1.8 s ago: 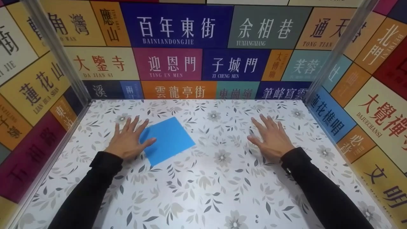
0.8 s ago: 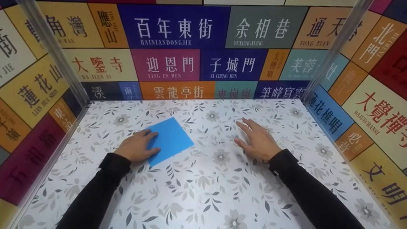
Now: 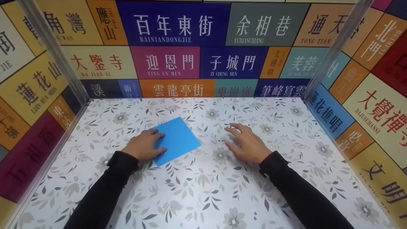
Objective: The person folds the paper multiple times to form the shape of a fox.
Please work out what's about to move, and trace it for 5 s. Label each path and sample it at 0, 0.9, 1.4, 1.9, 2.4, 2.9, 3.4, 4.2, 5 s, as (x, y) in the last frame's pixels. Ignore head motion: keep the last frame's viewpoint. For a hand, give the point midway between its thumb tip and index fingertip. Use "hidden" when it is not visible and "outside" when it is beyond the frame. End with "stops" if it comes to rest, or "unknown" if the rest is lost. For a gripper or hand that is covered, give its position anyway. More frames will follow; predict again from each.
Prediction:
blue origami paper: (170, 141) (182, 143) (189, 144) (195, 146) (197, 146) (197, 146) (199, 147) (203, 150) (205, 150)
left hand: (170, 138) (179, 141) (186, 143) (191, 144) (192, 143) (190, 142) (187, 141) (189, 146) (192, 148)
right hand: (229, 133) (219, 142) (216, 145) (217, 148) (218, 149) (218, 150) (220, 150) (226, 153) (223, 152)

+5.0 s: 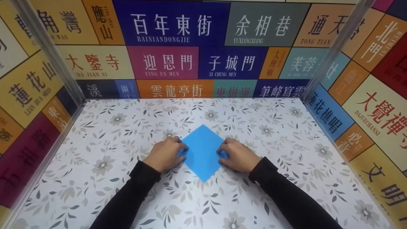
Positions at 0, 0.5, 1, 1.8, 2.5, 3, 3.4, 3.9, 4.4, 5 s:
blue origami paper: (203, 152) (204, 154) (198, 161) stops
left hand: (191, 150) (190, 149) (193, 151) (194, 151) (194, 149) (194, 149) (194, 149) (191, 146) (187, 134) (188, 134)

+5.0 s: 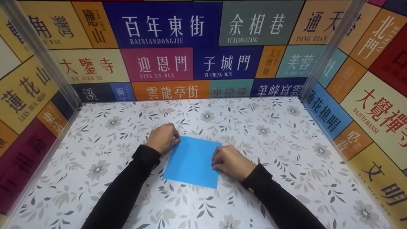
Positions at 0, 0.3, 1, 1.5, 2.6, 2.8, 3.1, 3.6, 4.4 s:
blue origami paper: (193, 161) (194, 161) (194, 162) (194, 162) (201, 165) (202, 165) (205, 165) stops
left hand: (183, 136) (185, 135) (187, 136) (191, 137) (203, 157) (204, 159) (207, 164) (208, 168) (209, 170)

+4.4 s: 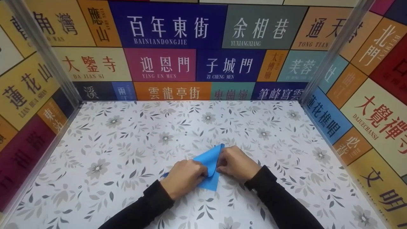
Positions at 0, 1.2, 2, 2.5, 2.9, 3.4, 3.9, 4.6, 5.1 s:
left hand: (210, 172) (214, 177) (213, 179) (215, 180) (212, 175) (208, 173) (209, 175) (209, 177) (208, 178)

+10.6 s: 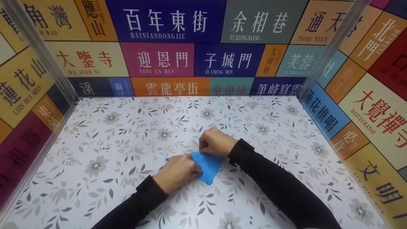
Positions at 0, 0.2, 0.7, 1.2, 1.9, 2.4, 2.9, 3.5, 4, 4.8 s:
right hand: (206, 148) (204, 148) (204, 147) (205, 146) (209, 145) (214, 144) (217, 144) (223, 142) (224, 142) (228, 142)

